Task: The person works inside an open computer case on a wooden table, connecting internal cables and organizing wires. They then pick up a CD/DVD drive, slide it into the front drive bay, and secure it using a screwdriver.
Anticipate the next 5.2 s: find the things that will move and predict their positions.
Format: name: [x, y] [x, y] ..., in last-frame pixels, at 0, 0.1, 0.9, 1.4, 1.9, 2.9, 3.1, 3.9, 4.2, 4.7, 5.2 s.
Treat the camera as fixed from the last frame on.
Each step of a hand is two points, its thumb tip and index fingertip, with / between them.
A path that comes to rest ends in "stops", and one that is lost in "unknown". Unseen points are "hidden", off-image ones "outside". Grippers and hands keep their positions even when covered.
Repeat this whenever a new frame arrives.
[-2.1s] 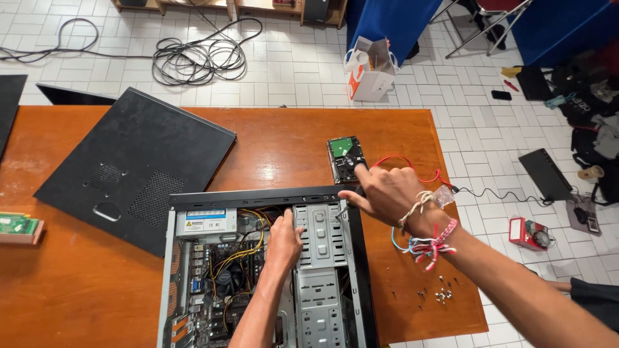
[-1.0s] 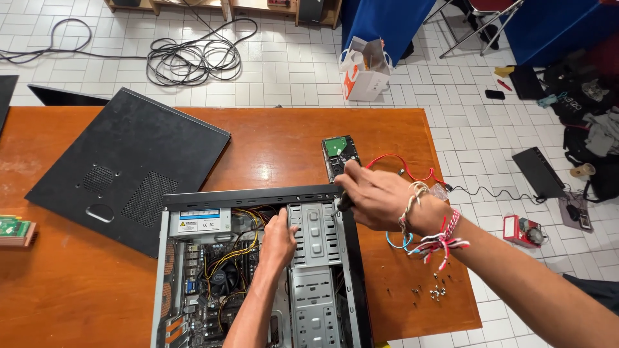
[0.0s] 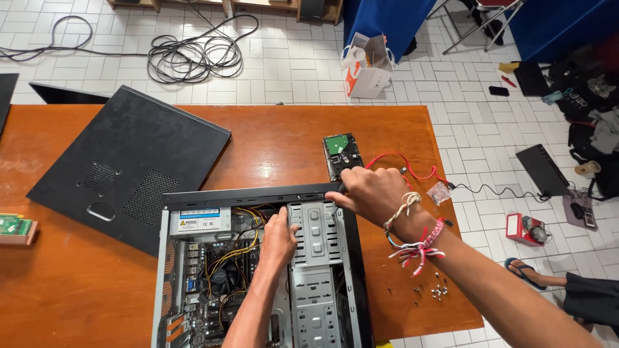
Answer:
black and yellow screwdriver: [341, 190] [342, 188] [402, 176] [379, 261] [367, 231] [393, 220] [373, 200] [353, 205] [342, 205] [353, 199] [459, 306]
right hand: [333, 197]/[356, 187] [331, 195]/[354, 184] [416, 177]/[414, 169] [360, 245]/[351, 211] [360, 240]/[346, 207] [395, 215]/[403, 194] [372, 204]/[375, 191] [353, 208]/[351, 202] [335, 214]/[332, 201] [341, 203]/[347, 187] [435, 273]/[434, 271]

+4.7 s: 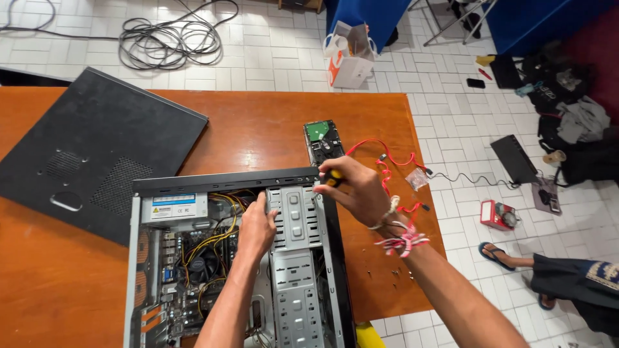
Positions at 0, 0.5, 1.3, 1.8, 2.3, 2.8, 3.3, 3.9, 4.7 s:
black and yellow screwdriver: [331, 180] [435, 285] [408, 273] [342, 278] [331, 279] [351, 254] [351, 252] [324, 211] [297, 188]
small silver screw: hidden hidden hidden hidden [297, 276] [278, 266] [278, 257] [292, 217] [269, 204]
left hand: [276, 212]/[266, 195] [276, 211]/[266, 193] [272, 214]/[257, 192] [304, 265]/[310, 256] [287, 272]/[293, 272] [279, 272]/[282, 262] [276, 261]/[284, 256] [273, 231]/[270, 212] [263, 214]/[265, 196]
right hand: [319, 185]/[324, 168] [413, 256]/[412, 253] [401, 270]/[400, 268] [320, 266]/[316, 262] [306, 276]/[310, 271] [383, 246]/[397, 234] [383, 250]/[396, 239] [329, 221]/[331, 202] [302, 192]/[297, 179]

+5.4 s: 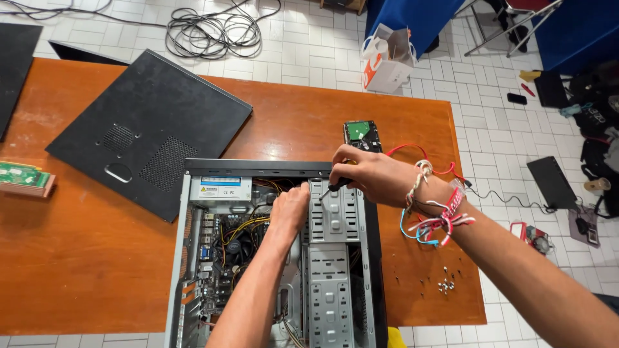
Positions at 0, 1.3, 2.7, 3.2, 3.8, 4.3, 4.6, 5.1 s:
right hand: [344, 188]/[335, 176] [338, 188]/[338, 167] [341, 186]/[362, 175] [361, 191]/[346, 174] [340, 185]/[347, 168] [360, 195]/[352, 173] [348, 190]/[349, 172] [329, 184]/[353, 175]

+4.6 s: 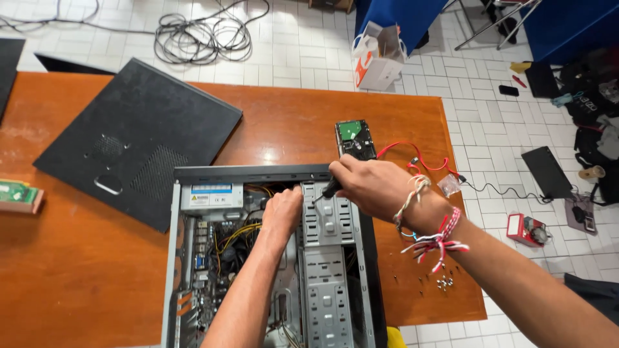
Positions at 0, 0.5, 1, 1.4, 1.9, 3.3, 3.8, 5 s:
right hand: [339, 191]/[340, 174] [320, 187]/[344, 177] [336, 190]/[333, 179] [320, 186]/[337, 175] [341, 183]/[329, 171] [331, 181]/[350, 172] [341, 184]/[327, 170] [319, 184]/[346, 173]

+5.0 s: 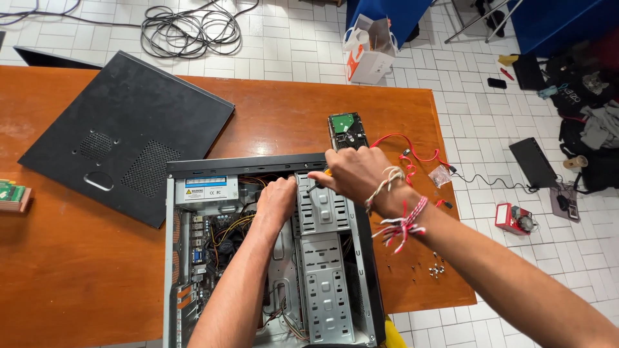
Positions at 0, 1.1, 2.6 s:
right hand: [315, 177]/[340, 166] [331, 174]/[323, 162] [333, 180]/[325, 163]

